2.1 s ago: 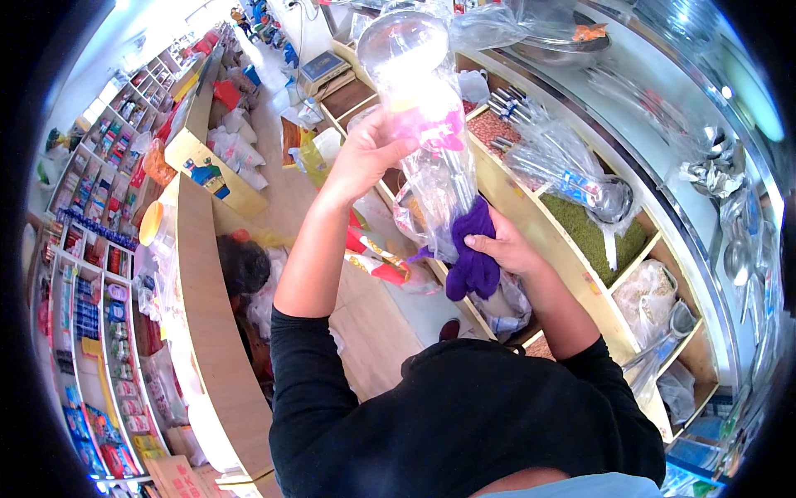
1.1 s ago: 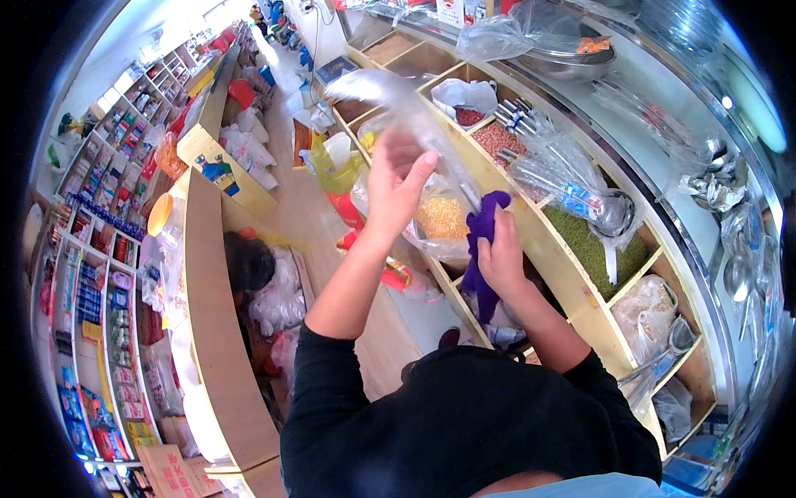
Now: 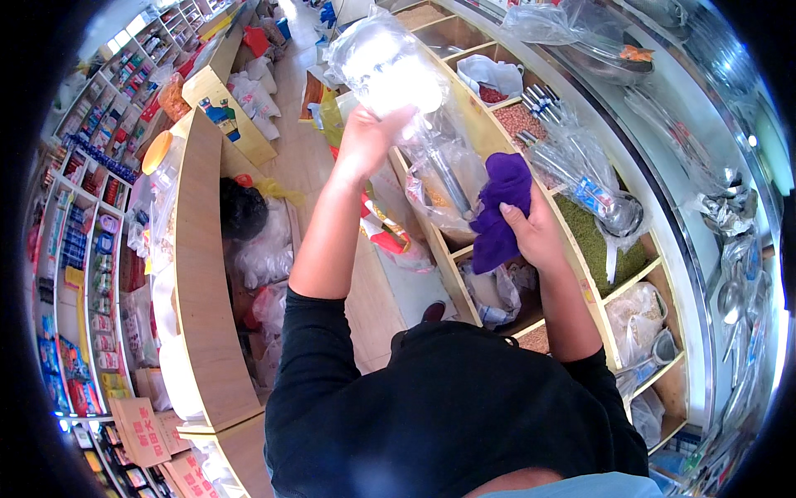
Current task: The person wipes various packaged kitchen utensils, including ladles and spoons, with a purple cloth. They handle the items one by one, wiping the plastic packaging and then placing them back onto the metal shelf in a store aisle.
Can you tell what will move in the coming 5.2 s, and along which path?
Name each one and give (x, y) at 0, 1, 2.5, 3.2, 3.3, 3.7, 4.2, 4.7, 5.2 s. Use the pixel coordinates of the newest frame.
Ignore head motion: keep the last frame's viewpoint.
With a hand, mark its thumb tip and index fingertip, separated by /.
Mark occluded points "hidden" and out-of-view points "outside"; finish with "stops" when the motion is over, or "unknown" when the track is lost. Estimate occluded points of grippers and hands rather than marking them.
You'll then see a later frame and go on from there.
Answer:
purple cloth: (500, 212) (507, 195) (497, 240) (489, 282) (488, 279) (497, 274) (521, 246) (584, 242) (530, 331)
bagged steel ladle with pink and yellow label: (410, 106) (440, 136) (430, 140) (461, 149) (461, 149) (464, 143) (487, 162) (538, 221) (564, 194)
left hand: (411, 107)/(414, 96) (444, 142)/(448, 128) (426, 159)/(432, 126) (452, 155)/(459, 127) (453, 154)/(459, 127) (459, 156)/(466, 127) (503, 164)/(496, 154) (527, 236)/(537, 232) (547, 192)/(551, 193)
right hand: (503, 203)/(508, 172) (509, 176)/(531, 136) (516, 247)/(488, 226) (491, 264)/(485, 248) (494, 262)/(490, 245) (495, 258)/(503, 240) (507, 261)/(523, 247) (591, 224)/(614, 216) (557, 320)/(560, 318)

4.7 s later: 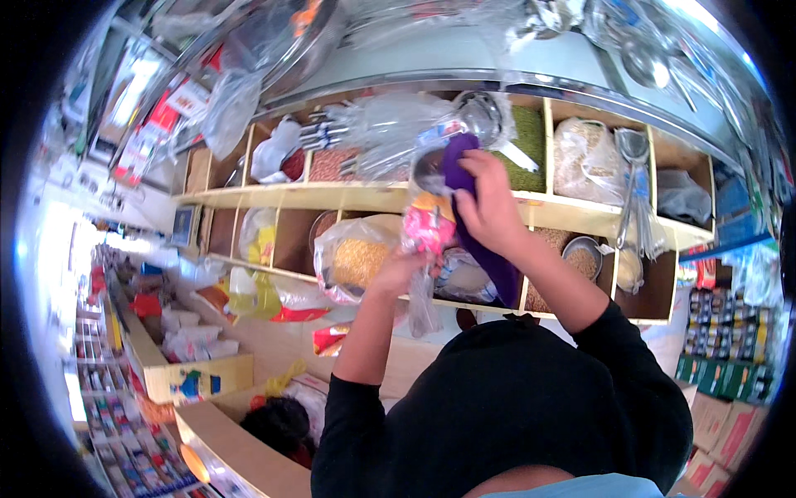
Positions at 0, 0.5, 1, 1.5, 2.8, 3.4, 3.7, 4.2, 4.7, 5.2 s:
purple cloth: (473, 218) (525, 296) (539, 303) (531, 292) (647, 282) (664, 288) (660, 283) (657, 288) (671, 275) (693, 242)
bagged steel ladle with pink and yellow label: (428, 230) (422, 167) (437, 132) (431, 130) hidden hidden hidden hidden hidden hidden
bagged steel ladle with blue and white label: hidden hidden hidden hidden (709, 67) (703, 78) (706, 88) (714, 103) (715, 136) (698, 139)
bagged steel ladle with red and white label: hidden hidden hidden hidden hidden hidden (690, 82) (697, 96) (692, 134) (678, 136)
left hand: (433, 254)/(438, 237) (410, 187)/(414, 182) (433, 146)/(433, 121) (451, 152)/(451, 131) (683, 62)/(699, 48) (685, 63)/(690, 48) (680, 63)/(695, 58) (690, 80)/(706, 78) (695, 105)/(703, 109) (672, 98)/(694, 100)
right hand: (461, 193)/(468, 163) (534, 263)/(535, 256) (550, 279)/(553, 275) (538, 275)/(541, 268) (676, 263)/(654, 249) (686, 273)/(668, 261) (683, 267)/(662, 256) (680, 271)/(660, 261) (695, 253)/(674, 243) (707, 198)/(681, 172)

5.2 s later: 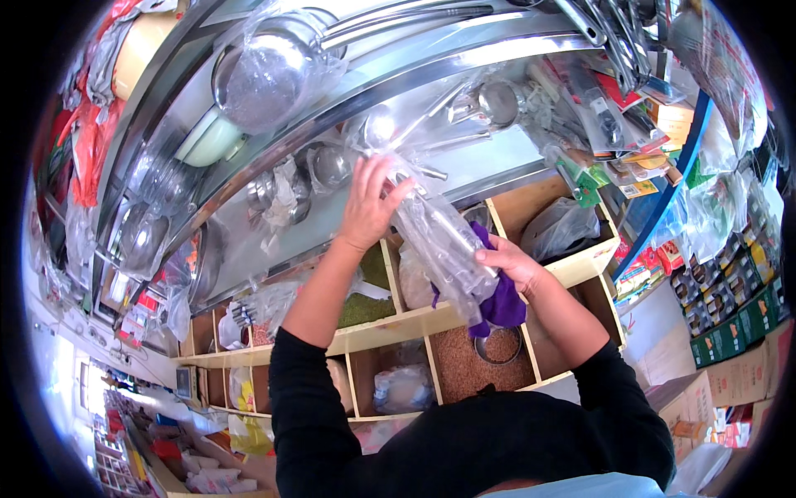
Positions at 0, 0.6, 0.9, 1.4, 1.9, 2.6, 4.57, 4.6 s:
purple cloth: (498, 299) (438, 297) (449, 324) (453, 304) (399, 298) (404, 267) (397, 363) (398, 361)
bagged steel ladle with blue and white label: (425, 212) (381, 220) (377, 262) (382, 330) (388, 340) (375, 321) (376, 302) (372, 301)
bagged steel ladle with red and white label: (410, 224) (362, 223) (354, 268) (363, 340) (368, 346) (348, 349) (344, 375) (340, 377)
left hand: (394, 193)/(407, 177) (381, 236)/(385, 225) (388, 284)/(399, 269) (394, 354)/(393, 342) (389, 375)/(398, 364) (368, 383)/(374, 373) (359, 398)/(360, 394) (356, 399)/(357, 396)
right hand: (477, 252)/(459, 240) (421, 312)/(430, 277) (429, 352)/(443, 326) (452, 276)/(446, 252) (394, 280)/(388, 264) (410, 263)/(411, 256) (388, 364)/(389, 354) (391, 363)/(392, 350)

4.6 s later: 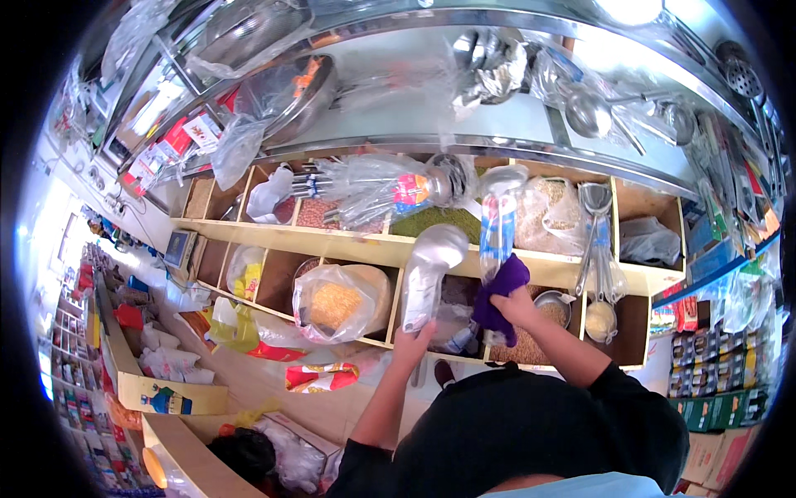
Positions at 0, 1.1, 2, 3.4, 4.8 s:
purple cloth: (498, 298) (504, 326) (402, 188) (288, 340) (422, 121)
bagged steel ladle with blue and white label: (498, 224) (357, 291) (374, 122) (268, 251) hidden
bagged steel ladle with red and white label: (420, 295) (335, 283) (287, 260) (234, 359) (264, 305)
left hand: (434, 326)/(430, 322) (355, 284)/(351, 275) (301, 274)/(308, 276) (259, 355)/(259, 356) (284, 316)/(286, 314)
right hand: (491, 297)/(493, 284) (455, 321)/(464, 284) (358, 138)/(366, 148) (286, 294)/(288, 286) (406, 42)/(422, 43)

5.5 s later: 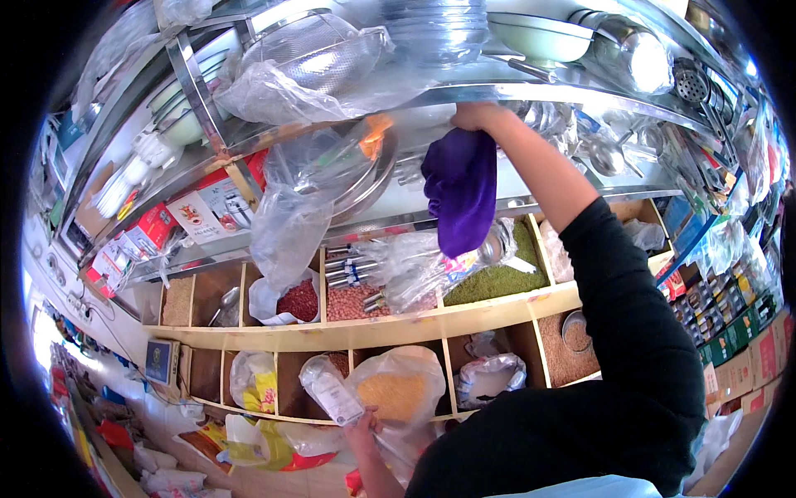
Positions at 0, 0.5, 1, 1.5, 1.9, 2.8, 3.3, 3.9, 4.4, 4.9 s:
purple cloth: (461, 187) (522, 192) (526, 183) (465, 326) (505, 316) (504, 336) (533, 296) (526, 240) (509, 236) (552, 224)
bagged steel ladle with red and white label: (338, 398) (368, 393) (369, 385) (430, 360) (472, 347) (477, 340) (466, 345) (493, 319) (498, 307) (464, 317)
left hand: (368, 412)/(369, 408) (395, 407)/(394, 403) (399, 405)/(401, 397) (453, 381)/(460, 377) (476, 388)/(482, 382) (493, 373)/(459, 342) (474, 382)/(474, 381) (500, 389)/(498, 388) (510, 373)/(507, 376) (478, 389)/(470, 375)
right hand: (447, 114)/(454, 102) (510, 147)/(509, 139) (515, 134)/(511, 122) (454, 277)/(451, 258) (490, 258)/(482, 261) (506, 280)/(501, 273) (510, 253)/(501, 240) (492, 236)/(500, 196) (497, 233)/(501, 209) (560, 190)/(547, 166)

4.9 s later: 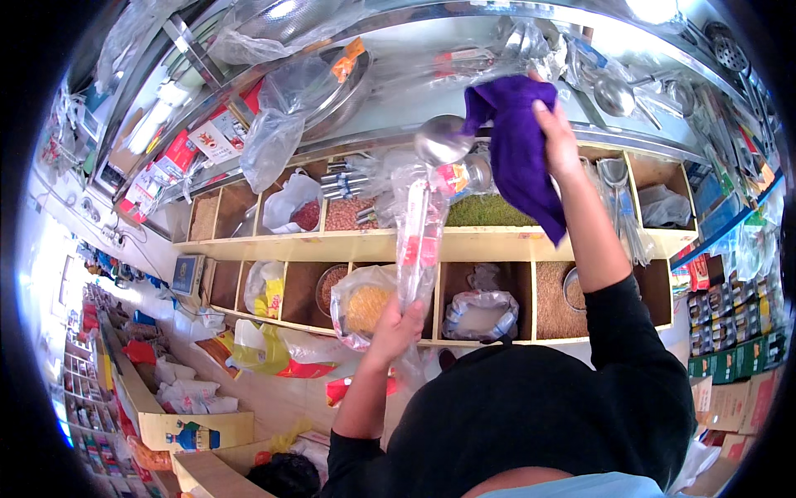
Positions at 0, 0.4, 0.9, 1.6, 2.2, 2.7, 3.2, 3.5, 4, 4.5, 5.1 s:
purple cloth: (520, 147) (465, 145) (487, 222) (520, 207) (506, 229) (512, 228) (510, 241) (503, 242) (511, 243) (508, 238) (500, 241)
bagged steel ladle with red and white label: (420, 230) (430, 220) (412, 207) (407, 222) (439, 250) (440, 242) (445, 263) (447, 264) (452, 269) (449, 270) (442, 272)
left hand: (420, 304)/(421, 290) (429, 290)/(433, 276) (426, 293)/(427, 283) (408, 294)/(413, 292) (437, 265)/(443, 255) (446, 256)/(444, 240) (425, 207)/(417, 207) (422, 222)/(412, 227) (431, 237)/(423, 233) (409, 218)/(407, 210) (449, 180)/(447, 177)
right hand: (525, 110)/(520, 87) (472, 137)/(460, 133) (438, 283)/(412, 250) (529, 155)/(527, 127) (468, 170)/(470, 163) (471, 170)/(483, 162) (458, 180)/(464, 174) (459, 187)/(461, 180) (459, 191)/(460, 187) (456, 191)/(447, 183) (452, 204)/(444, 198)

